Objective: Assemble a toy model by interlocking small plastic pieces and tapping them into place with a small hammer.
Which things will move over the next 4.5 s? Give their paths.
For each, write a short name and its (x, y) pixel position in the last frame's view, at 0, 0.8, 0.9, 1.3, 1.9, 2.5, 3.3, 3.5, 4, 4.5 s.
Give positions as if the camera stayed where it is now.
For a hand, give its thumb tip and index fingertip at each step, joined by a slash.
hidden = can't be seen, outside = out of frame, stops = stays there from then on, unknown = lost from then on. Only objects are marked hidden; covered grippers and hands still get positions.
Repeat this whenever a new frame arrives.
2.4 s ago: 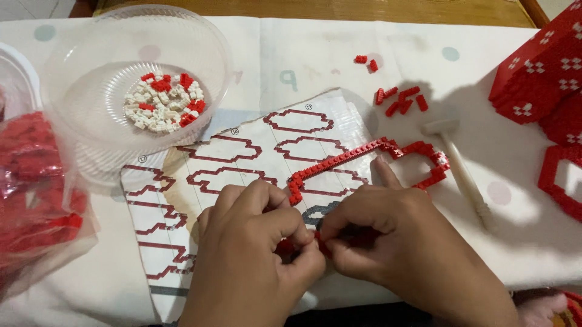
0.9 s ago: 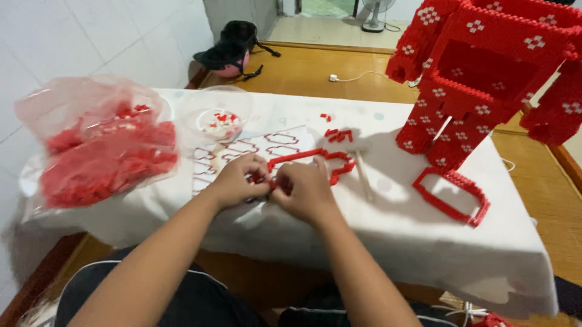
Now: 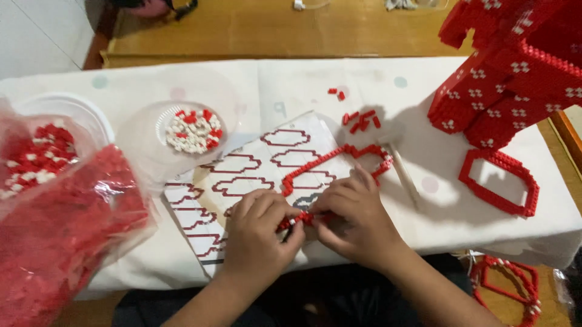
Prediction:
left hand: (299, 220)/(295, 216) (298, 226)/(294, 226) (299, 225)/(293, 228) (299, 227)/(296, 229) (296, 225)/(292, 232) (295, 219)/(289, 234) (297, 220)/(294, 226) (297, 222)/(292, 226) (300, 218)/(293, 225) (295, 224)/(296, 223)
right hand: (315, 224)/(317, 217) (309, 234)/(311, 228) (312, 236)/(313, 233) (312, 231)/(320, 240) (317, 228)/(320, 237) (310, 227)/(312, 232) (316, 228)/(313, 229) (311, 233)/(312, 231) (312, 229)/(312, 228) (302, 227)/(303, 222)

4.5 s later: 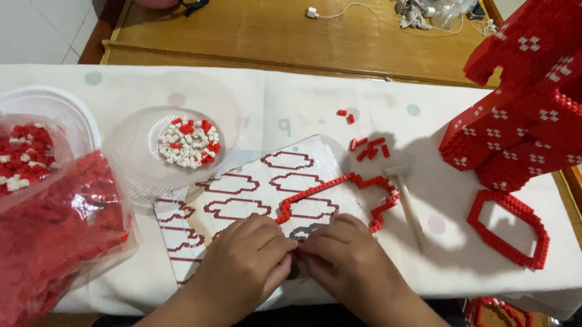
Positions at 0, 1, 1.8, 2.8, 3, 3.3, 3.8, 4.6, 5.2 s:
long red brick outline frame: (327, 213) (329, 209) (330, 211) (329, 209) (330, 207) (331, 206) (331, 205) (333, 205) (351, 201)
small white hammer: (407, 204) (407, 204) (407, 204) (407, 204) (407, 204) (407, 204) (407, 204) (407, 204) (425, 190)
left hand: (290, 251)/(291, 250) (297, 246)/(281, 256) (297, 244)/(287, 258) (301, 243)/(290, 255) (301, 239)/(289, 254) (305, 238)/(292, 250) (305, 238)/(296, 245) (306, 238)/(295, 249) (313, 242)/(309, 229)
right hand: (297, 254)/(299, 250) (314, 248)/(310, 249) (317, 253)/(318, 258) (323, 248)/(316, 249) (320, 247)/(315, 252) (316, 246)/(316, 247) (314, 242)/(318, 246) (318, 240)/(322, 243) (415, 216)/(429, 199)

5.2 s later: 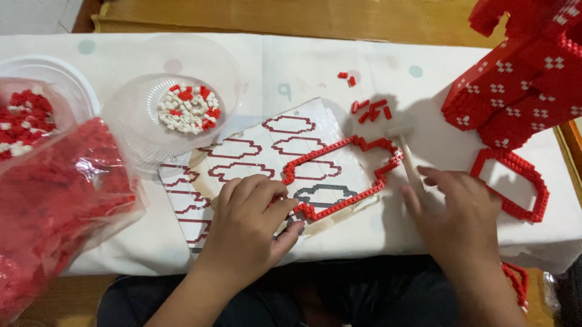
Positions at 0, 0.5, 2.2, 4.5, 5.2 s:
long red brick outline frame: (336, 179) (338, 190) (329, 192) (327, 192) (334, 204)
small white hammer: (410, 165) (404, 158) (291, 207) (354, 225) (431, 184)
left hand: (298, 220)/(294, 208) (306, 230)/(298, 230) (303, 219)/(302, 227) (302, 214)/(297, 234) (299, 237)/(303, 207)
right hand: (404, 192)/(417, 175) (409, 174)/(412, 170) (341, 228)/(361, 250) (416, 213)/(434, 251) (425, 175)/(430, 173)

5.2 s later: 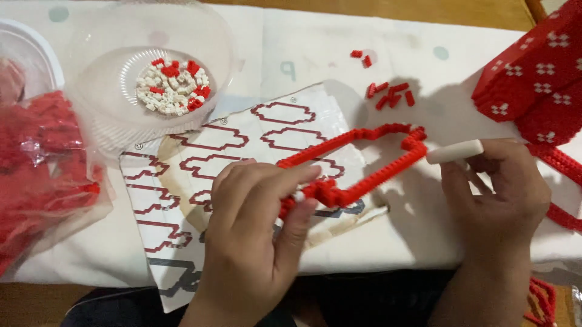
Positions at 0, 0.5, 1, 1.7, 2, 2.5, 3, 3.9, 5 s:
long red brick outline frame: (355, 166) (370, 204) (372, 204) (407, 185) (470, 221) (461, 229) (447, 209) (292, 165) (303, 168)
small white hammer: (466, 163) (459, 175) (487, 205) stops
small red brick cluster: hidden hidden hidden hidden hidden hidden (379, 286) (381, 232) (399, 322)
left hand: (309, 205)/(315, 174) (329, 243)/(327, 220) (345, 276)/(356, 280) (369, 318)/(349, 266) (362, 306)/(329, 286) (367, 300)/(356, 276) (352, 285)/(355, 272) (253, 216)/(203, 161) outside/(393, 306)
right hand: (455, 158)/(462, 153) (451, 182)/(453, 173) (412, 313)/(420, 241) (381, 290)/(389, 268) (359, 291)/(375, 268) (368, 285)/(378, 271) (373, 285)/(393, 283) (378, 244)/(391, 233) outside/(407, 315)

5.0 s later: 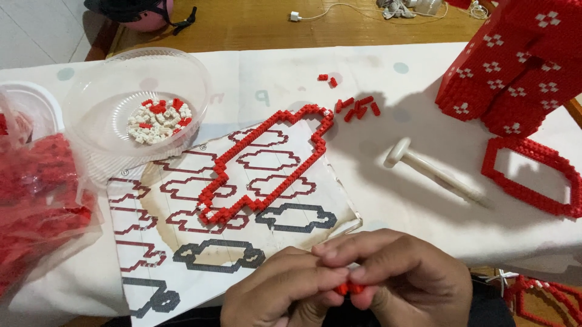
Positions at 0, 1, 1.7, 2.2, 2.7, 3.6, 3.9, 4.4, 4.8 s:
long red brick outline frame: (266, 165) (266, 165) (266, 165) (266, 165) (266, 165) (282, 183) (293, 180) stops
small red brick cluster: (349, 286) (339, 260) (347, 279) (336, 257) (338, 263) (278, 240) (281, 221) stops
left hand: (334, 292)/(347, 274) (334, 272)/(331, 250) (342, 287)/(341, 272) (327, 262)/(328, 254) (330, 271)/(336, 266) (268, 256)/(261, 214) (273, 251)/(257, 217) (261, 238)/(264, 223) (262, 239)/(267, 231)
right hand: (360, 294)/(359, 281) (347, 266)/(338, 239) (353, 287)/(351, 267) (344, 263)/(331, 238) (348, 260)/(335, 251) (283, 248)/(276, 237) (287, 225)/(280, 211) (285, 231)/(274, 218) (282, 231)/(275, 221)

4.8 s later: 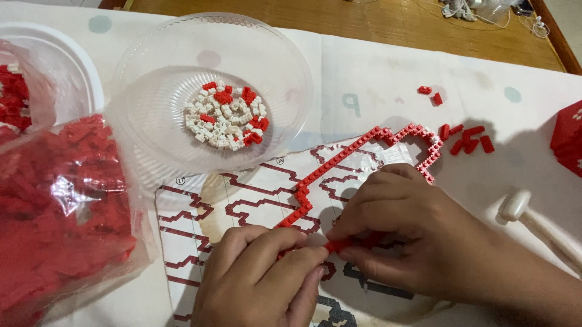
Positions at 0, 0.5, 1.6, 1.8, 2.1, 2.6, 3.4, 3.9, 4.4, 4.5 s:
long red brick outline frame: (359, 195) (360, 190) (358, 195) (360, 190) (375, 186) (375, 186) (373, 183) (378, 182) (379, 185) (375, 192)
small red brick cluster: (336, 244) (334, 244) (344, 251) (346, 248) (367, 247) (364, 248) (362, 244) (368, 241) (361, 239) (357, 244)
left hand: (314, 259)/(321, 251) (320, 251)/(318, 249) (324, 253)/(326, 252) (327, 254)/(334, 250) (351, 250)/(358, 252) (356, 247)/(351, 255) (349, 240)/(337, 259) (354, 241)/(347, 254) (349, 250)/(348, 234) (339, 250)/(339, 232)
right hand: (338, 253)/(332, 240) (343, 252)/(332, 236) (341, 255)/(333, 244) (351, 259)/(336, 240) (374, 253)/(357, 244) (363, 247)/(358, 249) (362, 242)/(353, 248) (374, 243)/(364, 239) (398, 284)/(357, 229) (385, 296)/(347, 219)

